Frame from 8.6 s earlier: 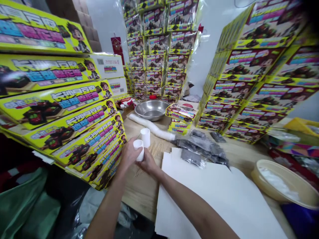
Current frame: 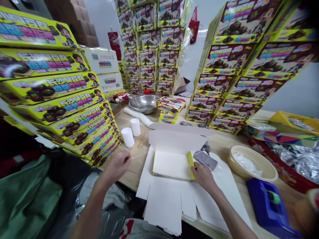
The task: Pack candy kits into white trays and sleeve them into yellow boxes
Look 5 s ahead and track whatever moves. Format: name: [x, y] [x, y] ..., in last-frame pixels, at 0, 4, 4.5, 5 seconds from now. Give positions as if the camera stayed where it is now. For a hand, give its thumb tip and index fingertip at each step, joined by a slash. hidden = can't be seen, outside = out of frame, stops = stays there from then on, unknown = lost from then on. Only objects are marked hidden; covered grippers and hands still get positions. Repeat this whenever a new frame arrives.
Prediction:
yellow candy kit box: [173, 159] [182, 158] stops
thin wooden stick: [136, 157] [181, 165] stops
right hand: [193, 166]/[194, 172] outside outside unknown

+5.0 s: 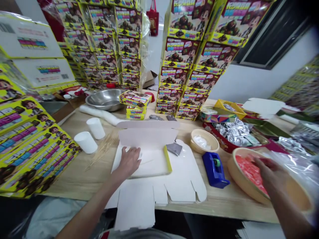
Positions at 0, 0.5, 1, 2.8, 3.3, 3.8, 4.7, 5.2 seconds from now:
dark candy block in clear wrapper: [174, 149] [172, 146] [184, 144] [148, 160] stops
shiny silver foil packets: hidden hidden hidden hidden hidden [240, 135] [200, 145] [149, 150]
flat silvery-white sachet: hidden hidden hidden hidden hidden hidden [252, 136] [196, 149]
left hand: [138, 158]/[141, 152] [138, 158]/[139, 150] [138, 158]/[139, 149] [133, 160]/[132, 152] unknown

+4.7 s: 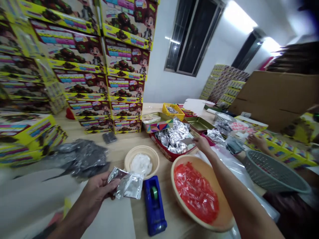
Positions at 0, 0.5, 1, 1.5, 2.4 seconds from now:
yellow candy kit box: [32, 209] [32, 209] outside outside outside
shiny silver foil packets: [127, 184] outside outside hidden hidden
flat silvery-white sachet: [188, 141] [105, 208] outside hidden hidden
left hand: [124, 179]/[125, 179] outside outside outside outside
right hand: [195, 141]/[193, 143] [110, 204]/[112, 197] [65, 196]/[79, 177] outside/[40, 235] outside/[42, 209]

